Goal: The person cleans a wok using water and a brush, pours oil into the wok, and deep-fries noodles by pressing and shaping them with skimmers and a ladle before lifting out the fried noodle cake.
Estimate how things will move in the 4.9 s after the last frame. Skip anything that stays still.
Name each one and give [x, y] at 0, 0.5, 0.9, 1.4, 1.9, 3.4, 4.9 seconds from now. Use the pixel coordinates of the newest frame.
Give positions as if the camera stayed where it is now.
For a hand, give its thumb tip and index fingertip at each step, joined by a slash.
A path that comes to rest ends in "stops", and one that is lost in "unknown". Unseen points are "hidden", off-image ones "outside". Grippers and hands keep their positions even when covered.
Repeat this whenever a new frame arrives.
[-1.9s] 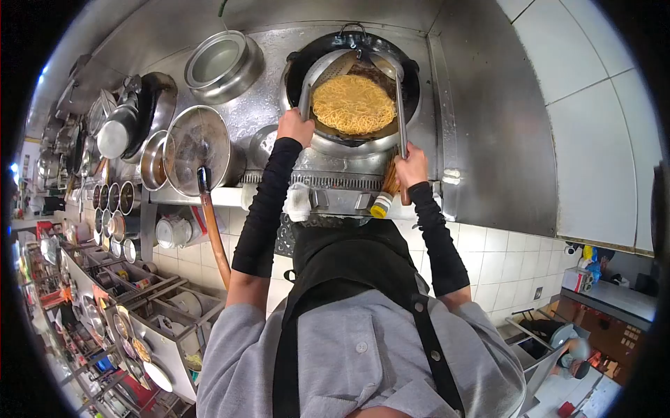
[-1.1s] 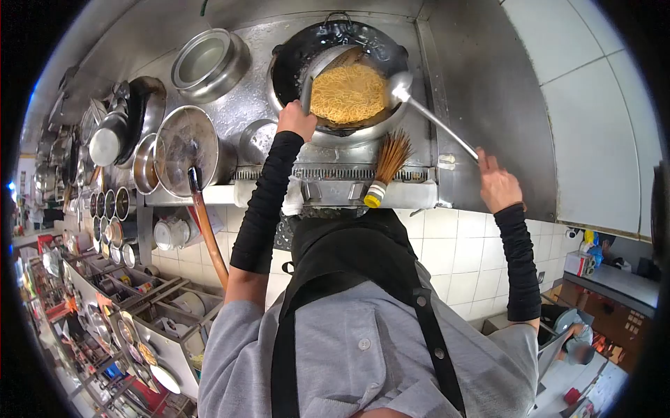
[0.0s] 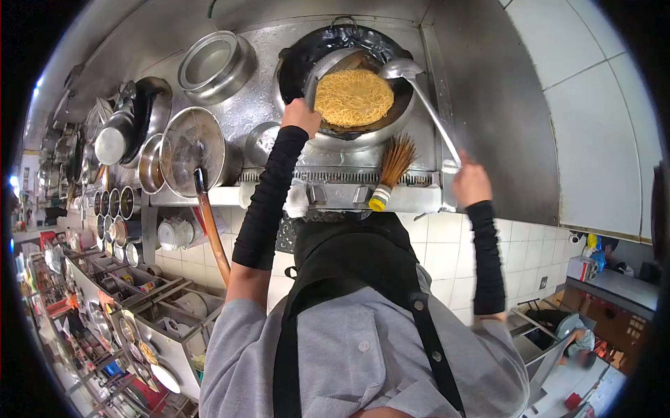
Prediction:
perforated metal skimmer: [331, 64] [328, 62] [320, 59] [335, 66] [321, 60] [317, 58] [324, 60]
long metal ladle with wooden grip: [427, 106] [406, 127] [396, 106] [428, 119] [404, 116] [396, 97] [425, 107]
left hand: [313, 111]/[305, 114] [308, 102]/[301, 94] [304, 100]/[297, 104] [317, 111]/[311, 107] [301, 96]/[297, 87] [295, 100]/[289, 103] [325, 108]/[316, 106]
right hand: [459, 175]/[459, 151] [445, 203]/[444, 179] [401, 162]/[401, 153] [491, 179]/[483, 152] [424, 190]/[423, 172] [401, 149]/[401, 145] [448, 175]/[448, 155]

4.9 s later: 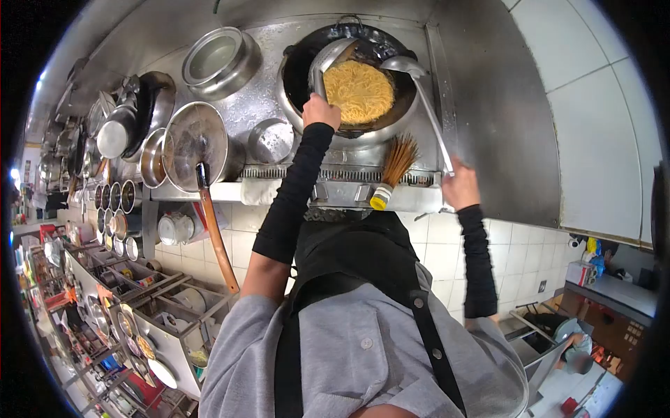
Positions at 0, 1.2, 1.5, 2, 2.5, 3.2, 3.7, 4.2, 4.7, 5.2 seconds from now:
perforated metal skimmer: [329, 57] [307, 60] [307, 56] [310, 63] [328, 76] [305, 37] [317, 38] [308, 37] [285, 56] [282, 69]
long metal ladle with wooden grip: [428, 107] [403, 101] [401, 87] [403, 93] [411, 106] [376, 94] [489, 104] [431, 82] [431, 98] [392, 91]
round golden noodle cake: [357, 92] [359, 88] [356, 90] [354, 92] [363, 92] [320, 57] [352, 88] stops
left hand: [329, 106]/[319, 103] [303, 119]/[294, 116] [303, 109]/[296, 110] [306, 106]/[306, 113] [296, 100]/[301, 108] [276, 77]/[279, 82] [318, 100]/[313, 95] [307, 109]/[305, 104] [282, 128]/[281, 121] [287, 139]/[282, 128]
right hand: [450, 175]/[450, 154] [413, 151]/[409, 144] [412, 132]/[412, 131] [417, 149]/[418, 139] [441, 174]/[441, 153] [414, 167]/[411, 143] [484, 203]/[493, 178] [446, 173]/[450, 146] [434, 176]/[438, 158] [408, 132]/[409, 130]

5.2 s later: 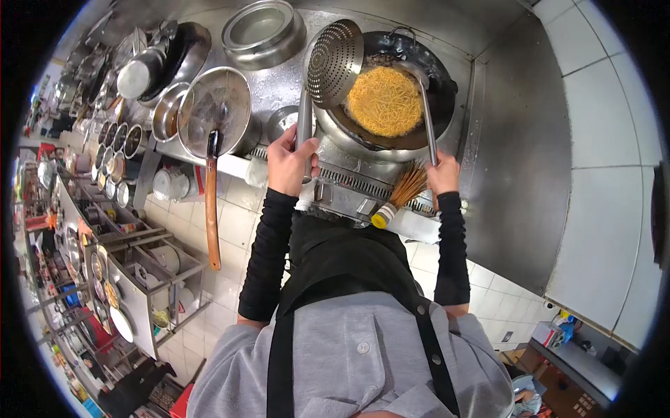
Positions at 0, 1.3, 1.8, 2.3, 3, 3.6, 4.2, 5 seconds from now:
perforated metal skimmer: [333, 66] [318, 54] [327, 57] [343, 45] [368, 63] [370, 80] [388, 96] [394, 102]
long metal ladle with wooden grip: [428, 119] [444, 127] [443, 133] [433, 121] [440, 121] [446, 138] [470, 152] [472, 180]
round golden noodle cake: [384, 101] [384, 101] [384, 101] [384, 101] [384, 101] [401, 110] [424, 120] [437, 119]
left hand: [316, 140]/[313, 126] [295, 139]/[295, 124] [297, 132]/[300, 117] [319, 105]/[318, 99] [349, 113]/[345, 107] [348, 125]/[347, 124] [347, 104]/[352, 113] [342, 105]/[352, 117]
right hand: [431, 164]/[432, 162] [432, 186]/[436, 175] [423, 191]/[435, 178] [419, 180]/[423, 169] [440, 164]/[440, 153] [441, 194]/[443, 179] [446, 209]/[458, 197] [454, 233]/[452, 229]

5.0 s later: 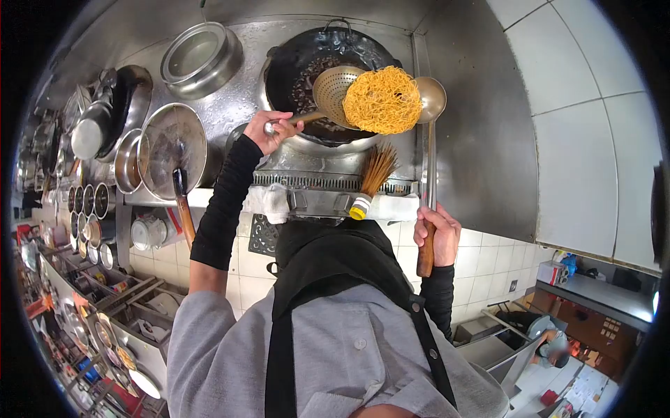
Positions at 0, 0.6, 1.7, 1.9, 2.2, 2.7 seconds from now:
perforated metal skimmer: [335, 96] [290, 95] [278, 100] [224, 118] [120, 238] [125, 395]
long metal ladle with wooden grip: [431, 153] [404, 119] [388, 104] [343, 96] [178, 179] [113, 367]
round golden noodle cake: [382, 100] [342, 78] [330, 75] [286, 72] [160, 145] [110, 355]
left hand: [285, 113]/[298, 123] [257, 135]/[273, 134] [251, 147]/[270, 143] [206, 173]/[224, 166] [136, 274]/[146, 265] [143, 409]/[144, 404]
right hand: [428, 209]/[424, 206] [411, 180]/[410, 179] [405, 167]/[403, 165] [375, 172]/[369, 154] [245, 242]/[240, 215] [131, 371]/[131, 368]

